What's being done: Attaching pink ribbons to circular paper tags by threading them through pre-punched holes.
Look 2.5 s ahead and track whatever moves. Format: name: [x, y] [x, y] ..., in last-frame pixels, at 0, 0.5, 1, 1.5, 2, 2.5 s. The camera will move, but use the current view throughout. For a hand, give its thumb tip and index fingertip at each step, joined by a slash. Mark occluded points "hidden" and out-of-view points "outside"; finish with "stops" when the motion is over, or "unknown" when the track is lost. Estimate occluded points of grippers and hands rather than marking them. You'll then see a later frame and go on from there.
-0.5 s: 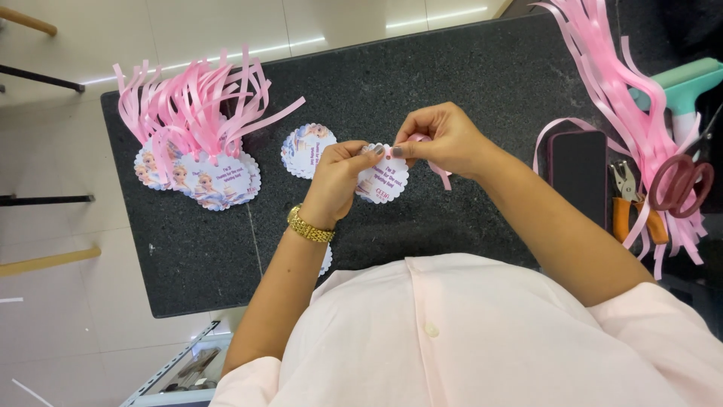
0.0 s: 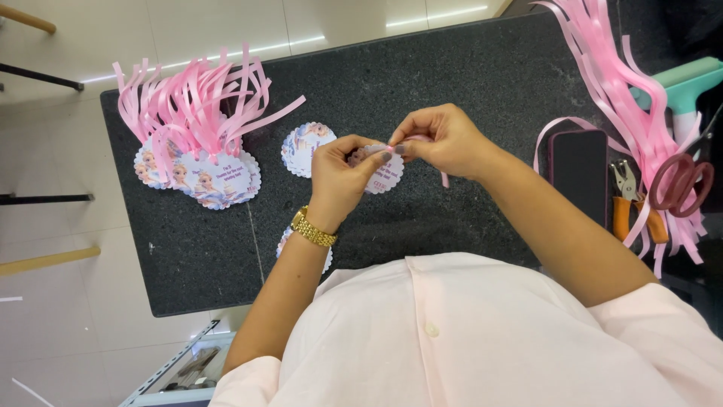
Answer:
round scalloped paper tag: [381, 170] [374, 155] [378, 165] [381, 174] [385, 182] [375, 204]
pink satin ribbon: [420, 147] [417, 163] [412, 165] [407, 151] [403, 136] [388, 121]
left hand: [389, 155]/[385, 146] [391, 162]/[395, 168] [379, 154]/[386, 161] [380, 157]/[386, 165] [392, 170]/[388, 147] [381, 198]/[395, 173]
right hand: [398, 147]/[393, 142] [405, 159]/[405, 160] [394, 146]/[389, 146] [414, 142]/[412, 148] [408, 119]/[405, 123] [377, 100]/[384, 94]

